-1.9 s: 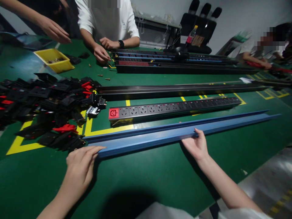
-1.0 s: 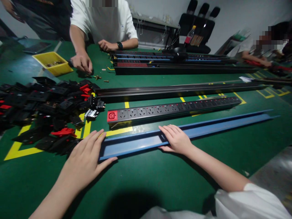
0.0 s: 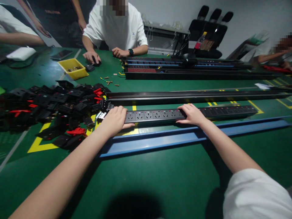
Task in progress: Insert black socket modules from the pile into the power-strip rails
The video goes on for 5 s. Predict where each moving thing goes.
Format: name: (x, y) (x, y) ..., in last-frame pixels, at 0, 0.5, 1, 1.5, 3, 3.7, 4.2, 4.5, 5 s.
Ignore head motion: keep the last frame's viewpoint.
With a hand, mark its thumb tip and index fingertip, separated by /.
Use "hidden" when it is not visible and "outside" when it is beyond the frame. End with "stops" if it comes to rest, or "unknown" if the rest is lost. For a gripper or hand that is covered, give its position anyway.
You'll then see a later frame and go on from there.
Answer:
blue channel rail: (196, 135) (196, 135) (196, 135) (196, 135) (169, 126) (153, 128) stops
black power strip with red end: (185, 114) (184, 106) (185, 104) (147, 108) stops
pile of black and red socket modules: (57, 113) (57, 113) (57, 113) (57, 113) (51, 109) (61, 110) (71, 115) (69, 113) (74, 120)
left hand: (134, 123)/(126, 113) (141, 116)/(130, 95) (140, 114)/(130, 103) (144, 133)/(136, 113) (110, 116)/(112, 112) (87, 131)/(91, 130) (92, 82)/(94, 77) (104, 91)/(104, 88) (98, 94)/(97, 92)
right hand: (177, 122)/(177, 110) (178, 112)/(178, 95) (178, 111)/(178, 100) (171, 132)/(169, 116) (166, 127)/(163, 114) (94, 92)/(105, 89) (95, 92)/(102, 93) (94, 93)/(99, 97) (96, 89)/(103, 88)

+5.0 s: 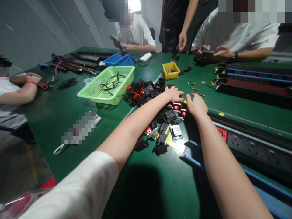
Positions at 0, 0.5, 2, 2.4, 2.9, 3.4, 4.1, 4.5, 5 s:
pile of black and red socket modules: (155, 113) (153, 118) (154, 121) (154, 121) (153, 121) (150, 122) (149, 123) stops
left hand: (185, 100)/(182, 97) (178, 94)/(174, 96) (154, 74)/(154, 72) (151, 83)/(149, 83) (151, 89)/(150, 87) (145, 94)/(147, 92) (134, 88)/(133, 82) (136, 95)/(135, 92) (136, 92)/(137, 91)
right hand: (188, 95)/(191, 96) (179, 95)/(177, 101) (173, 99)/(174, 101) (172, 100)/(173, 101) (174, 98)/(174, 104) stops

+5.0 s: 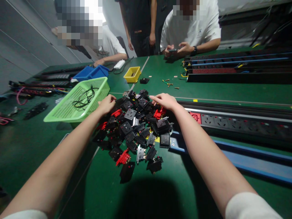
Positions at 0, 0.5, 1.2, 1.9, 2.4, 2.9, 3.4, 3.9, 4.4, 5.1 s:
blue channel rail: (233, 158) (233, 158) (233, 158) outside outside outside outside outside outside outside
pile of black and red socket modules: (133, 127) (138, 124) (130, 134) stops
black socket module: (165, 141) (165, 141) (165, 141) (171, 145) (164, 139) (165, 140) (165, 138) (165, 138) (168, 137) (169, 138)
left hand: (114, 100)/(116, 99) (148, 91)/(147, 90) (170, 134)/(167, 127) (182, 151)/(180, 147) (173, 144)/(170, 141) (174, 145)/(171, 142) (173, 145)/(172, 142) (176, 144)/(171, 139) (177, 143)/(172, 136) (170, 140)/(174, 136)
right hand: (149, 96)/(153, 105) (149, 97)/(154, 105) (172, 71)/(168, 75) (199, 163)/(199, 153) (198, 160)/(201, 154) (202, 164)/(208, 158) (203, 164)/(207, 157) (205, 165)/(207, 157) stops

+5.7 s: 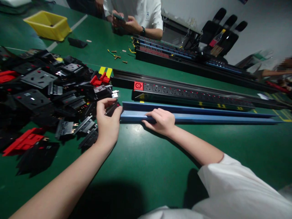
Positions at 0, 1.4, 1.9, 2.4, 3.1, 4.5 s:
black socket module: (112, 109) (119, 108) (117, 108) (118, 108) (124, 109) (147, 112)
left hand: (121, 107)/(116, 101) (114, 100)/(117, 99) (110, 100)/(114, 99) (111, 100)/(114, 99) (125, 107)/(120, 97) (136, 111)/(137, 115)
right hand: (144, 120)/(146, 117) (144, 120)/(147, 117) (143, 121)/(151, 120) (144, 121)/(151, 119) (144, 121)/(150, 119) (144, 121)/(141, 109)

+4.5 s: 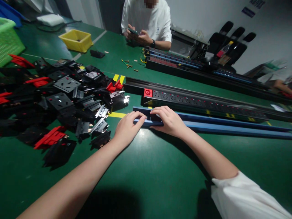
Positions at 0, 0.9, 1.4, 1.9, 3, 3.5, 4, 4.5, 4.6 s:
blue channel rail: (210, 124) (213, 127) (214, 127) (212, 126) (210, 125) (202, 124) (201, 121) (204, 121) (204, 121)
black socket module: (100, 141) (100, 141) (100, 141) (108, 140) (126, 109) (126, 109) (127, 110) (129, 113) (129, 113)
left hand: (145, 117)/(145, 120) (138, 111)/(134, 104) (97, 135)/(90, 132) (107, 142)/(100, 140) (133, 113)/(131, 97) unknown
right hand: (152, 127)/(150, 115) (154, 127)/(149, 105) stops

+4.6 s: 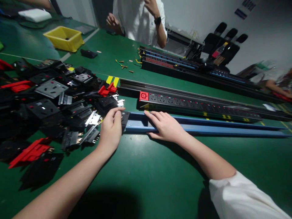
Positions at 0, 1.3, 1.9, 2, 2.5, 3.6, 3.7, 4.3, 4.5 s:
blue channel rail: (203, 127) (206, 128) (206, 127) (206, 128) (207, 128) stops
black socket module: (123, 119) (126, 119) (127, 119) (134, 119) (140, 120) (151, 123) (150, 123) stops
left hand: (119, 112)/(124, 109) (129, 117)/(125, 108) (134, 120)/(127, 107) (135, 122)/(130, 108) (137, 122)/(131, 118) (132, 118)/(132, 117) (130, 116)/(131, 116) (113, 104)/(123, 108) (108, 102)/(122, 107)

